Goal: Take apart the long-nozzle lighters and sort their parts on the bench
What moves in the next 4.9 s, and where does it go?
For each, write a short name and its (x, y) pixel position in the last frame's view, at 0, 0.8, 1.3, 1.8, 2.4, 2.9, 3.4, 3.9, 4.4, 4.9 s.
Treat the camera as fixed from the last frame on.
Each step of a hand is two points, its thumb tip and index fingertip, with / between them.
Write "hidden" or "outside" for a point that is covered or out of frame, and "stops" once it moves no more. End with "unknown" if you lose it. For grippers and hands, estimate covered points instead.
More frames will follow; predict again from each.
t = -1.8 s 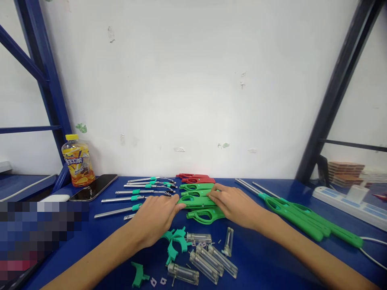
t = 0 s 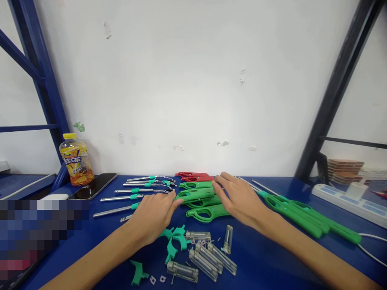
small screwdriver: hidden (224, 168) (222, 177) (222, 178) (221, 179) (221, 181) stops
right hand: (215, 184)/(215, 190) (220, 172)/(217, 167) (220, 171)/(222, 169) (220, 169)/(220, 169) (222, 169)/(220, 171) (221, 171)/(218, 172) (217, 174)/(215, 176) (216, 176)/(214, 178) (216, 176)/(212, 173) (217, 175)/(214, 176)

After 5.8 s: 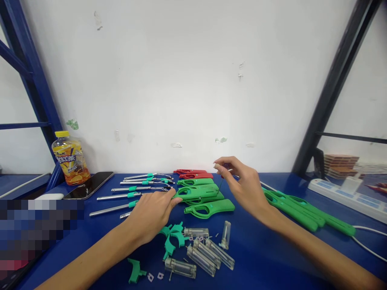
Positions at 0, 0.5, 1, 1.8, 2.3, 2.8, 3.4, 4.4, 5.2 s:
right hand: (218, 167)/(215, 165) (220, 166)/(217, 165) (221, 165)/(217, 165) (223, 162)/(216, 157) (223, 160)/(218, 157) (222, 161)/(217, 159) (217, 166)/(216, 162) (218, 167)/(212, 165) (219, 172)/(213, 173)

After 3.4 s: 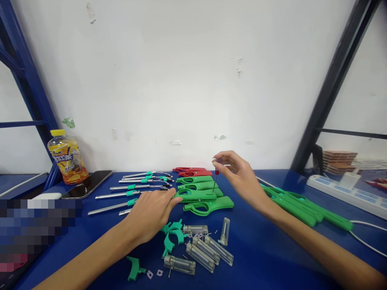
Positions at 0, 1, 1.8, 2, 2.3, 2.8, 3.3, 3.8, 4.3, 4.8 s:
green lighter body: (197, 194) (198, 196) (197, 196) (197, 195) (197, 195) (197, 195) (197, 193) (196, 188) stops
small screwdriver: (217, 172) (216, 174) (224, 169) hidden hidden hidden hidden hidden hidden hidden
right hand: (216, 163)/(215, 160) (217, 164)/(211, 162) (218, 169)/(212, 170) (217, 187)/(215, 189) (215, 191)/(214, 193) (215, 190)/(214, 192) (214, 186)/(215, 188) (213, 179)/(214, 182) (214, 175)/(213, 177) (213, 174)/(210, 175)

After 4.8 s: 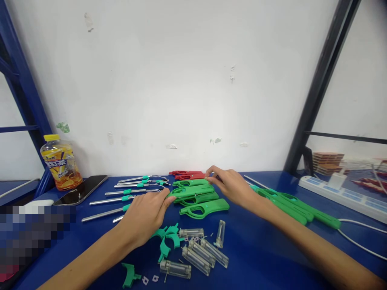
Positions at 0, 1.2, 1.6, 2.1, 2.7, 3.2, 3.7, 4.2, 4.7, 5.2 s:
green lighter body: (192, 190) (192, 194) (193, 193) (193, 196) stops
right hand: (209, 178)/(206, 178) (208, 186)/(213, 191) (212, 185)/(219, 195) (211, 189)/(215, 196) (209, 188)/(217, 196) (213, 192)/(220, 200) (212, 188)/(218, 195) (211, 190)/(213, 192) stops

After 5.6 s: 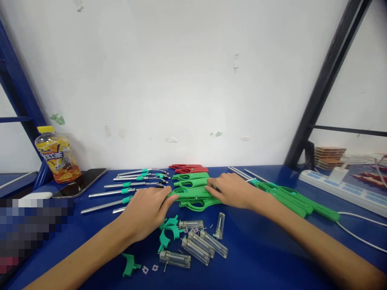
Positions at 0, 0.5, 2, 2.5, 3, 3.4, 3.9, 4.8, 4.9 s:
green lighter body: (193, 193) (193, 192) (192, 187) (191, 184) (191, 185) (190, 184) (190, 181) (199, 177) (199, 177)
left hand: (177, 195)/(170, 198) (176, 196)/(169, 202) (173, 191)/(169, 197) (177, 189)/(171, 192) (177, 189)/(171, 193) (178, 188)/(171, 191) (178, 187)/(168, 197) (175, 184)/(168, 194) (174, 182)/(166, 194)
right hand: (208, 187)/(215, 191) (208, 185)/(212, 188) (199, 196)/(197, 184) (200, 185)/(202, 181) (200, 185)/(201, 182) (200, 185)/(201, 180) (199, 183)/(200, 178) (205, 170)/(205, 170) (205, 170)/(205, 171)

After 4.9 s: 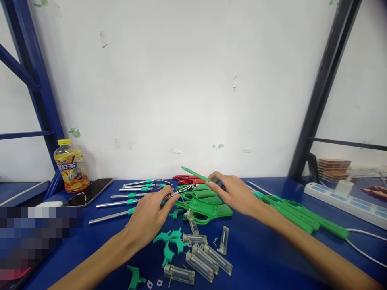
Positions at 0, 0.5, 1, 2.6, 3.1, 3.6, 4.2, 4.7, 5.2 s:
metal nozzle with teal collar and wires: (167, 199) (161, 196) (153, 191) (137, 210) (132, 212) (128, 219) hidden hidden hidden
clear fuel tank: (192, 222) (184, 216) (177, 210) (159, 220) (158, 223) (162, 224) (160, 221) stops
left hand: (179, 194)/(171, 206) (176, 189)/(170, 202) (168, 181)/(169, 186) (132, 217)/(126, 226) (116, 222)/(119, 223) (113, 224)/(125, 219) (128, 203)/(136, 206) (141, 208)/(146, 213) (143, 209)/(149, 211)
right hand: (208, 183)/(208, 183) (203, 188)/(205, 194) (205, 190)/(217, 198) (209, 184)/(223, 191) (208, 185)/(222, 191) (209, 186)/(220, 193) (207, 189)/(217, 197) (206, 190)/(213, 198) (206, 190)/(217, 198)

